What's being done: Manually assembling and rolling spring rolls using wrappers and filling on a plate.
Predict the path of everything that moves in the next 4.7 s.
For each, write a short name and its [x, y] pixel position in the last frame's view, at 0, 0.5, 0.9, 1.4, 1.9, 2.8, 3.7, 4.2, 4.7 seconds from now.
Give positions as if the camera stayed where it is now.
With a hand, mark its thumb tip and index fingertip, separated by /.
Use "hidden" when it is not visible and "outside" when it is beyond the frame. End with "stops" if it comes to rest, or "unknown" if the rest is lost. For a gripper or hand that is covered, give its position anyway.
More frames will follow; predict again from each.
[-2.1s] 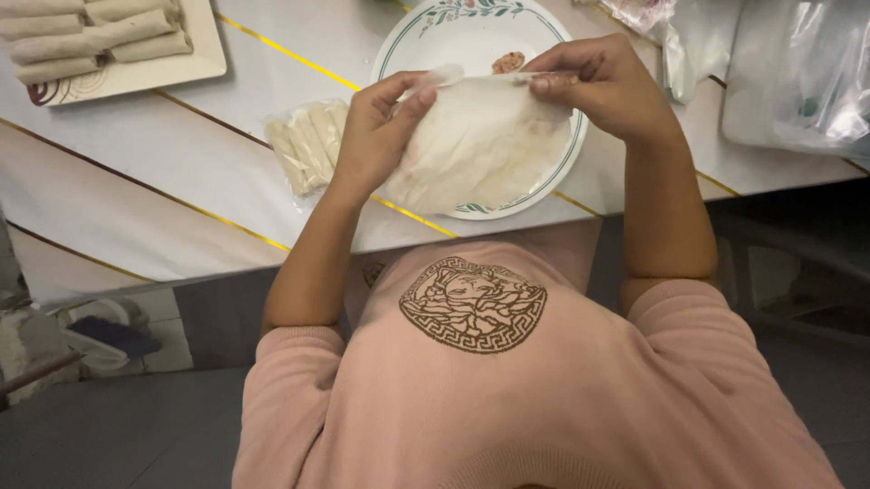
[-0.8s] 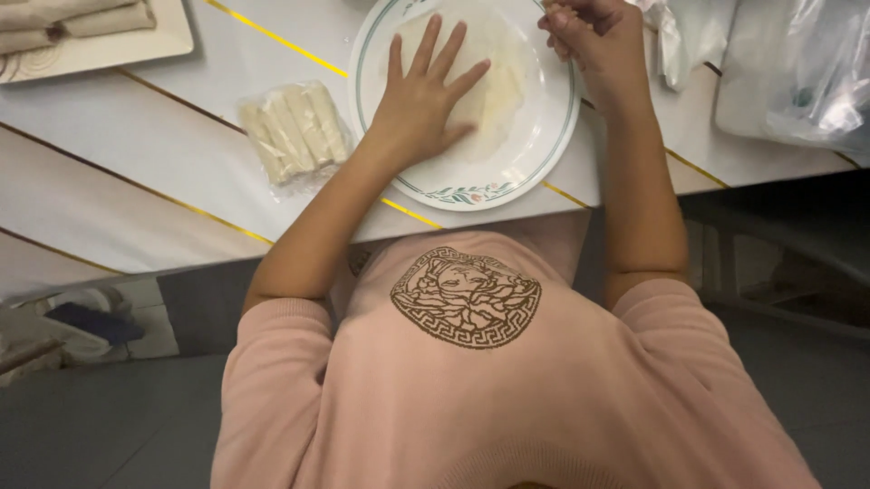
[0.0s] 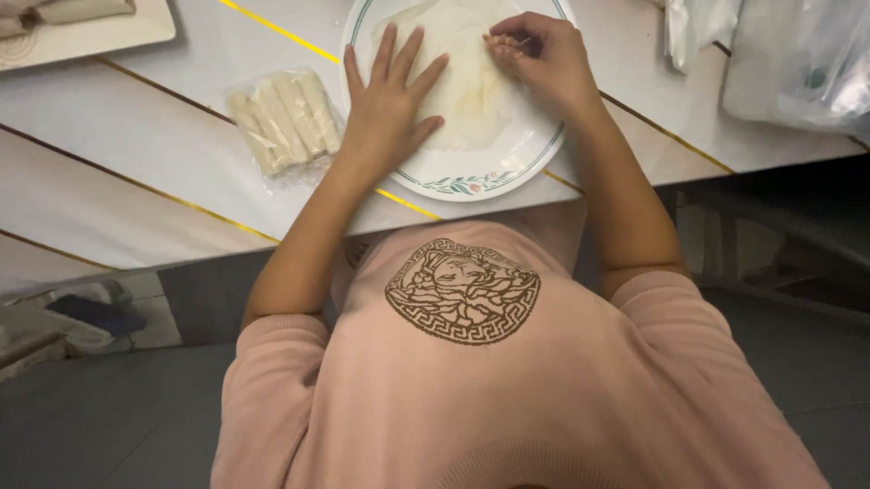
small portion of pink meat filling: [498, 43] [538, 24] [485, 65] [483, 75] [463, 85] [452, 101] [462, 99] stops
left hand: [438, 121]/[444, 59] [489, 130]/[510, 67] [438, 132]/[439, 85] [445, 146]/[449, 98] [426, 135]/[434, 122] [451, 108]/[437, 104] [458, 111]/[452, 86] [458, 107]/[456, 80] [461, 109]/[459, 68]
right hand: [494, 48]/[491, 37] [534, 28]/[532, 14] [485, 73]/[478, 59] [485, 85]/[478, 69] [463, 91]/[455, 75] [469, 108]/[468, 102] [467, 108]/[461, 70] [490, 101]/[484, 84] [473, 100]/[469, 66]

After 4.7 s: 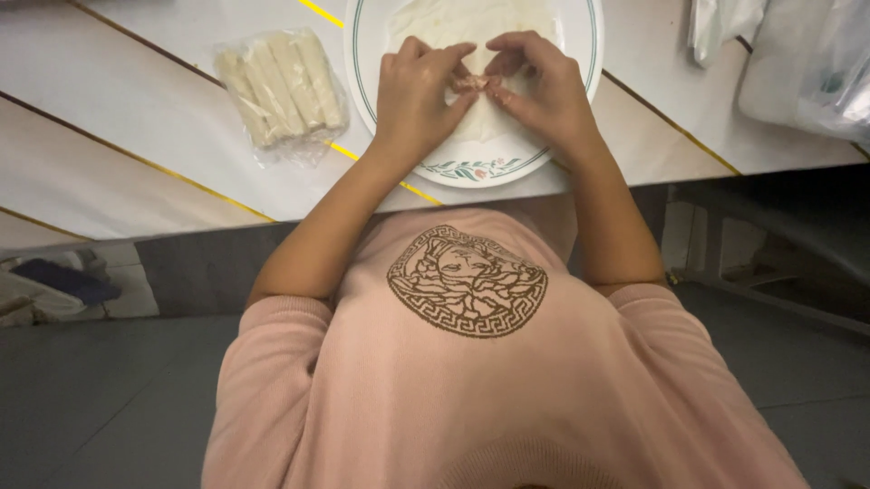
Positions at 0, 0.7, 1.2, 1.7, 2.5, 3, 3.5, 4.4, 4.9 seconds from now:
small portion of pink meat filling: [476, 83] [473, 80] [470, 85] [469, 87] [470, 81] [470, 80] [468, 82] [494, 70] [461, 79]
left hand: [473, 93]/[475, 49] [469, 89]/[468, 72] [465, 90]/[463, 82] [459, 82]/[456, 83] [458, 79]/[454, 86] [460, 85]/[456, 72] [467, 86]/[461, 82] [498, 84]/[484, 68] [461, 80]/[452, 75]
right hand: [489, 86]/[489, 49] [489, 86]/[477, 75] [471, 91]/[471, 75] [464, 87]/[472, 80] [482, 83]/[475, 79] [484, 83]/[480, 54] [470, 86]/[471, 79] [500, 87]/[510, 50] [469, 86]/[467, 72]

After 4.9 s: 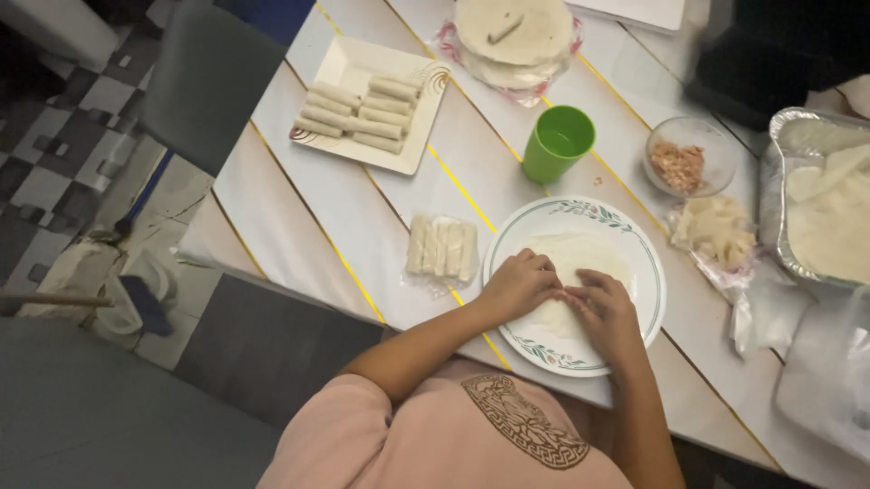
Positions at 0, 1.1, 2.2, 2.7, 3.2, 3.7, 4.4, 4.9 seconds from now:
thin white spring roll wrapper: [574, 278] [574, 278] [585, 274] [592, 271] [602, 277] [601, 278] [603, 275] [592, 275]
left hand: [560, 293]/[553, 288] [563, 289]/[563, 286] [526, 239]/[533, 216] [534, 258]/[545, 259] [564, 293]/[563, 274] [563, 253]/[575, 237] [568, 249]/[571, 238] [563, 277]/[571, 249]
right hand: [566, 298]/[567, 290] [579, 298]/[574, 287] [518, 295]/[527, 276] [577, 287]/[582, 270] [577, 293]/[583, 282] [557, 304]/[567, 282] [557, 305]/[570, 281] [618, 293]/[631, 290]

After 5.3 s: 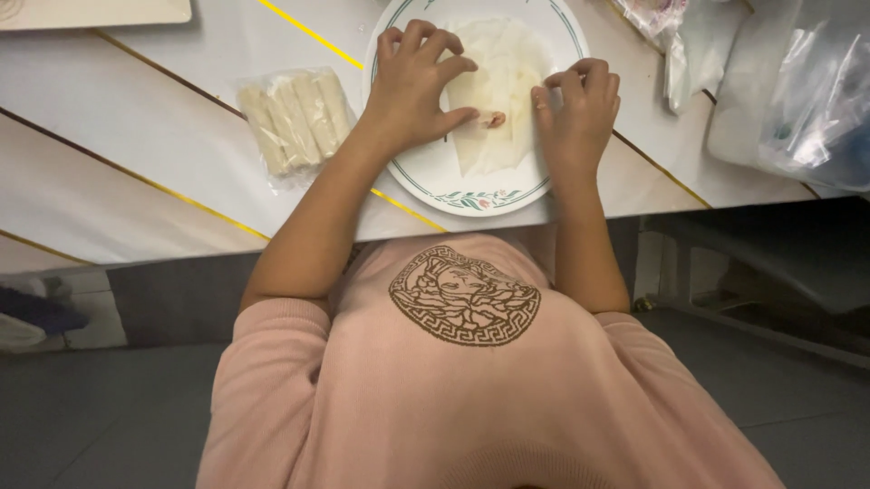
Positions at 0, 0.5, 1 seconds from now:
thin white spring roll wrapper: [499, 92] [499, 92] [477, 96]
left hand: [475, 116]/[472, 69] [472, 119]/[464, 77] [463, 82]/[470, 37]
right hand: [541, 90]/[551, 85] [538, 79]/[548, 48] [497, 87]/[496, 58]

